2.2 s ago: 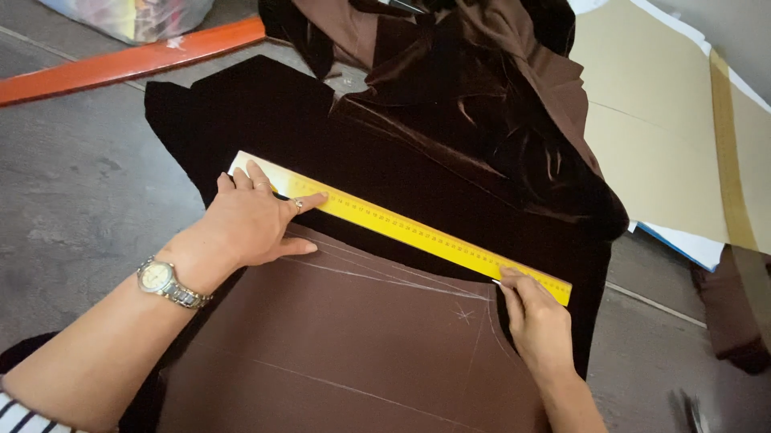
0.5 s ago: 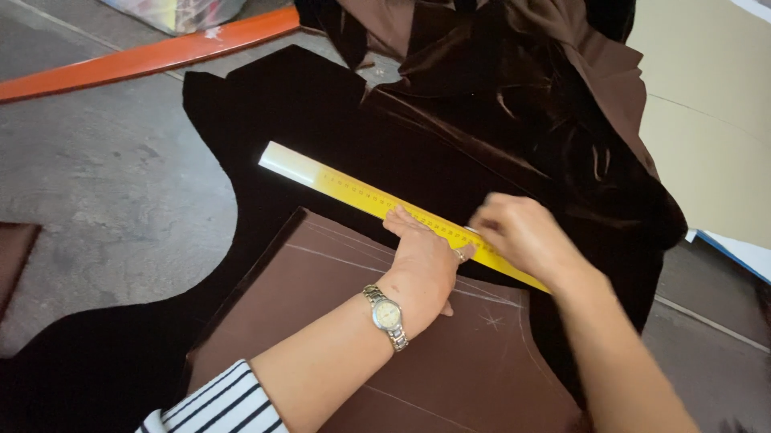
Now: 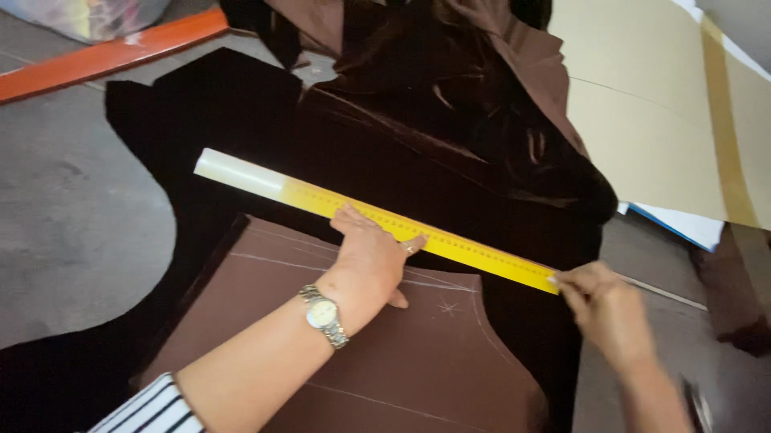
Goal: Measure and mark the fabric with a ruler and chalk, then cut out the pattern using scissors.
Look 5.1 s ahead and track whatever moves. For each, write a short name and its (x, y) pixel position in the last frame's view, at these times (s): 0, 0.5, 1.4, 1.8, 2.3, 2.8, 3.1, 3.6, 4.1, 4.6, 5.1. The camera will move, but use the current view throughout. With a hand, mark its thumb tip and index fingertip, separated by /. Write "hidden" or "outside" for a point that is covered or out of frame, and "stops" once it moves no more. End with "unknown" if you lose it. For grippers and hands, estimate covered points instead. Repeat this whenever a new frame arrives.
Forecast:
yellow straight ruler: (381, 224) (374, 222) (373, 221) (374, 222) (375, 224) (384, 226) (381, 227) (419, 247) (452, 252) (458, 254) (441, 251)
white tailor's chalk: (553, 280) (534, 298) (480, 241) (508, 252) (581, 279) (571, 293) (573, 293) (618, 314) (632, 315) stops
left hand: (408, 307)/(425, 231) (455, 299)/(423, 260) (501, 277)/(472, 260) (498, 275)/(469, 261) (494, 316)/(524, 273) (243, 161)/(225, 157) (219, 157)/(193, 163) (256, 178)/(241, 188) (275, 191)/(274, 194) stops
right hand: (562, 288)/(556, 280) (543, 307)/(542, 297) (487, 243)/(483, 240) (516, 252)/(515, 255) (590, 284)/(584, 281) (573, 302)/(574, 298) (573, 299)/(575, 296) (616, 323)/(622, 320) (628, 322)/(636, 323) stops

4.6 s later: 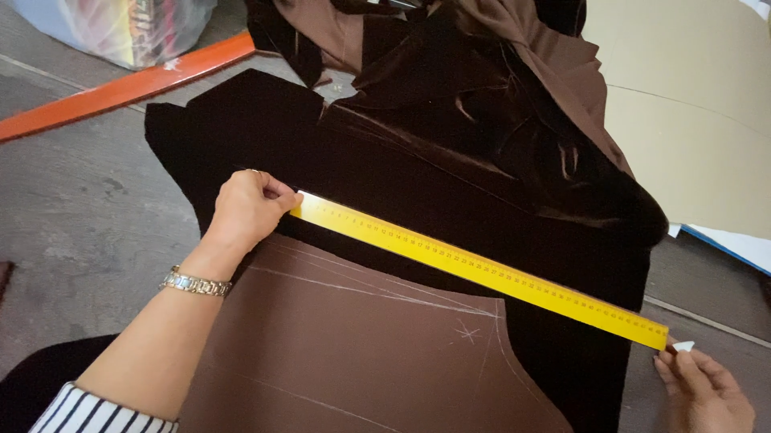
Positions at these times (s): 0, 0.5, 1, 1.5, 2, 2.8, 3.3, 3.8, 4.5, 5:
yellow straight ruler: (476, 268) (457, 264) (456, 262) (458, 263) (456, 263) (442, 261) (446, 260) (454, 259) (465, 283) (722, 397)
white tailor's chalk: (684, 346) (684, 349) (680, 348) (632, 337) (601, 334) (609, 300) (627, 309) (670, 352) (548, 364) outside
left hand: (296, 199)/(290, 204) (293, 199)/(287, 205) (292, 199)/(287, 205) (294, 200)/(287, 205) (395, 250)/(412, 248) (601, 370)/(603, 341) (596, 385)/(603, 350) (468, 272)/(473, 251) (474, 285)/(458, 273) (413, 387)/(413, 391)
right hand: (680, 353)/(684, 354) (681, 358)/(687, 358) (679, 357)/(688, 357) (631, 341)/(633, 341) (606, 343)/(609, 339) (623, 308)/(616, 306) (638, 317)/(633, 317) (677, 362)/(674, 350) (560, 374)/(559, 364) outside

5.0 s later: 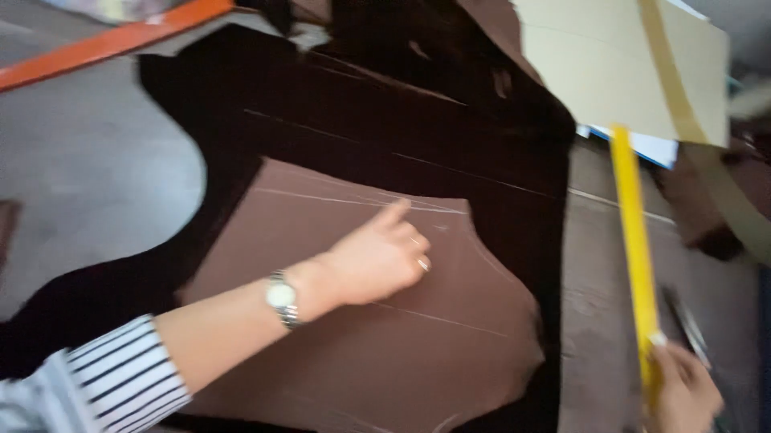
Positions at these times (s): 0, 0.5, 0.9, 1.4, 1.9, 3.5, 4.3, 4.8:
yellow straight ruler: (640, 271) (625, 256) (614, 244) (627, 253) (626, 270) stops
white tailor's chalk: (657, 340) (639, 318) (626, 301) stops
large green-handled scissors: (699, 351) (699, 351) (699, 351) (699, 351) (699, 351) hidden (562, 420) outside
left hand: (409, 263)/(410, 265) (438, 308)/(443, 307) (481, 328)/(482, 334) (487, 357)/(492, 312) (513, 379)/(518, 326) (449, 413)/(442, 356) outside outside/(367, 429)

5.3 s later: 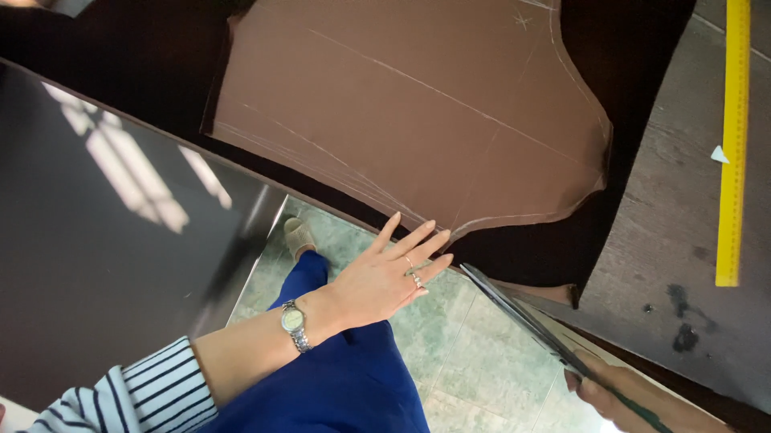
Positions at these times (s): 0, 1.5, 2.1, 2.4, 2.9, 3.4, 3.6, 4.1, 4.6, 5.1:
large green-handled scissors: (566, 355) (542, 364) (541, 361) (536, 351) (540, 343) (543, 339) (543, 338) (545, 338) (534, 327) (537, 323)
left hand: (425, 290)/(450, 257) (421, 249)/(424, 258) (425, 253)/(423, 259) (425, 256)/(432, 254) (412, 254)/(438, 265) (421, 256)/(438, 263) (421, 258)/(436, 265) (421, 261)/(433, 262) (413, 260)/(421, 261) (414, 263)/(420, 261)
right hand: (578, 382)/(559, 373) (539, 378)/(529, 382) (537, 377)/(527, 391) (529, 370)/(529, 390) (534, 364)/(546, 382) (537, 358)/(524, 352) (536, 358)/(538, 368) (536, 365)/(564, 379) (525, 346)/(502, 321) (529, 343)/(553, 357)

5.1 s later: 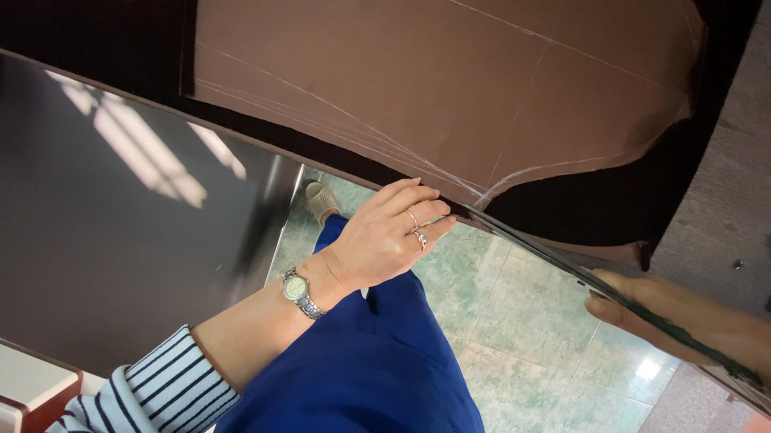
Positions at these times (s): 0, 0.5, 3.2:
large green-handled scissors: (600, 286) (603, 286) (565, 255)
left hand: (444, 223)/(452, 221) (443, 222)/(441, 224) (387, 208)/(391, 201)
right hand: (584, 304)/(613, 318) (584, 303)/(603, 324) (629, 266)/(550, 278)

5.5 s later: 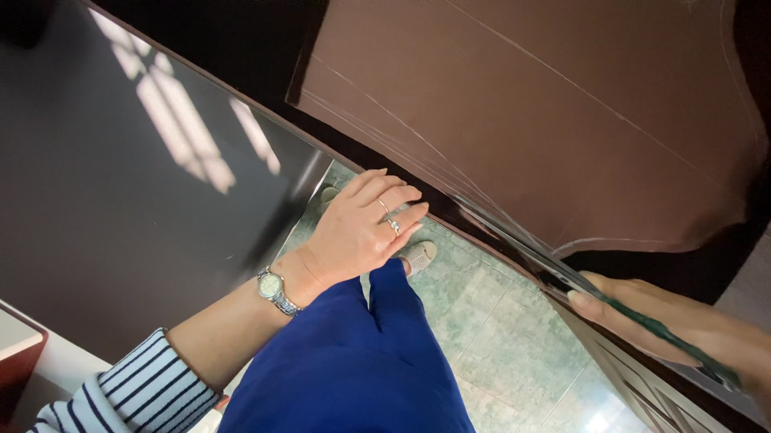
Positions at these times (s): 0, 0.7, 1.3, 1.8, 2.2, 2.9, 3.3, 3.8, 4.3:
large green-handled scissors: (584, 284) (574, 275) (560, 259) (540, 244) (535, 243) (521, 227) (508, 217) (503, 212) (479, 196)
left hand: (422, 219)/(423, 209) (407, 214)/(408, 202) (402, 214)/(403, 201) (380, 196)/(380, 183) (378, 197)/(380, 182) (359, 184)/(360, 170) (337, 165)/(335, 152) (335, 167)/(333, 153) (312, 154)/(312, 141)
right hand: (563, 297)/(566, 336) (636, 271)/(558, 291) (536, 272)/(585, 285) (521, 256)/(544, 294) (515, 254)/(563, 273) (502, 238)/(538, 261) (494, 229)/(531, 261) (490, 229)/(530, 246) (461, 209)/(507, 228)

